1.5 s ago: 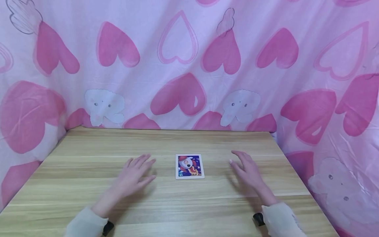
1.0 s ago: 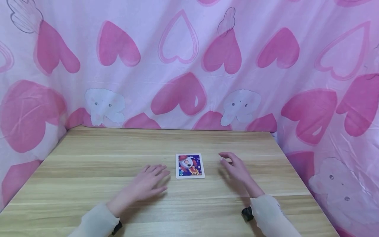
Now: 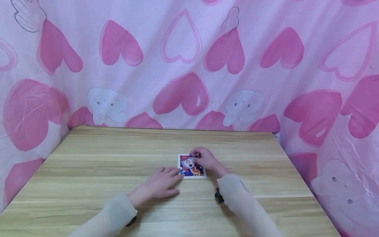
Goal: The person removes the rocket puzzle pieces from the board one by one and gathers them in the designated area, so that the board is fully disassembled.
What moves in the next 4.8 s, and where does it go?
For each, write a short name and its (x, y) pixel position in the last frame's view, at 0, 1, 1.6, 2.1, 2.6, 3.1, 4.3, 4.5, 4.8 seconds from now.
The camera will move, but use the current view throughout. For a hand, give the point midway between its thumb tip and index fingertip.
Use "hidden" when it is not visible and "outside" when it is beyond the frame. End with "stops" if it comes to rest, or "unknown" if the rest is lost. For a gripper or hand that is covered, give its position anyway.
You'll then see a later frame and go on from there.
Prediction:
red and purple corner puzzle piece: (184, 159) (184, 158) (184, 158) (184, 157) (185, 157) (188, 156) (209, 159) stops
right hand: (192, 158) (184, 160) (183, 160) (184, 159) (184, 157) (188, 156) (209, 157) stops

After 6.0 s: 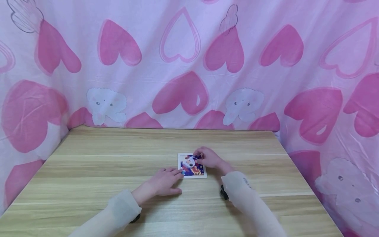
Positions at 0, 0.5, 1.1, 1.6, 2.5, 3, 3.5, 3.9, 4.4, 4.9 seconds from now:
white, red and blue edge puzzle piece: (191, 158) (191, 158) (191, 158) (191, 158) (191, 158) (191, 158) (192, 158) (193, 157) (204, 157) (216, 156)
right hand: (195, 160) (190, 160) (189, 160) (189, 160) (190, 160) (190, 160) (191, 160) (194, 156) (206, 157) (218, 156)

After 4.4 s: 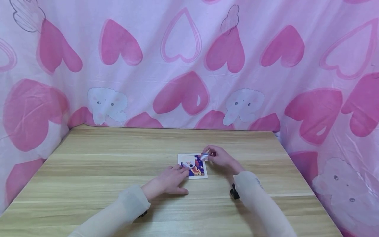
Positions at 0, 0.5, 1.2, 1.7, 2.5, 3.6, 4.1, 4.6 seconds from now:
white, red and blue edge puzzle piece: (204, 157) (216, 156) (223, 157) (223, 157) hidden (225, 157) stops
right hand: (206, 157) (218, 156) (226, 157) (227, 156) (206, 160) (198, 160) (198, 159) (202, 157)

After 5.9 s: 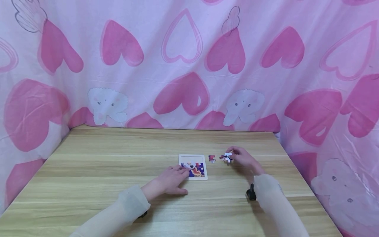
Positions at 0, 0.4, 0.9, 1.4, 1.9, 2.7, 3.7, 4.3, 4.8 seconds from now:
dark blue corner puzzle piece: (229, 157) (237, 158) stops
right hand: (230, 156) (238, 156) (241, 157) (240, 157) (228, 156) (199, 166) (194, 163) (189, 163) (188, 163)

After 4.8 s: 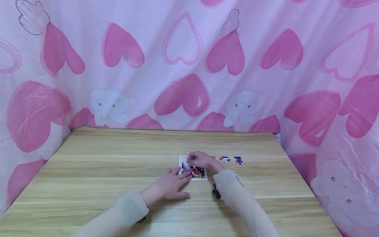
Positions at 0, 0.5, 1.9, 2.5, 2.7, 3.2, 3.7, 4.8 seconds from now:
purple and white edge puzzle piece: (185, 166) (186, 165) (213, 169) stops
right hand: (188, 164) (189, 163) (216, 168) (217, 168) (215, 167) (201, 165) (194, 166) (196, 163)

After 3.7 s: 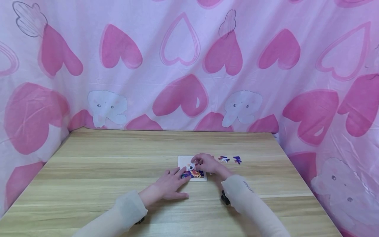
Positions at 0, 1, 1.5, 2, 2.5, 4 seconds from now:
white puzzle piece with dark porthole: (192, 167) (193, 166) (200, 166) (213, 169) (225, 171) hidden
right hand: (193, 166) (195, 163) (204, 163) (217, 165) (229, 167) (211, 167)

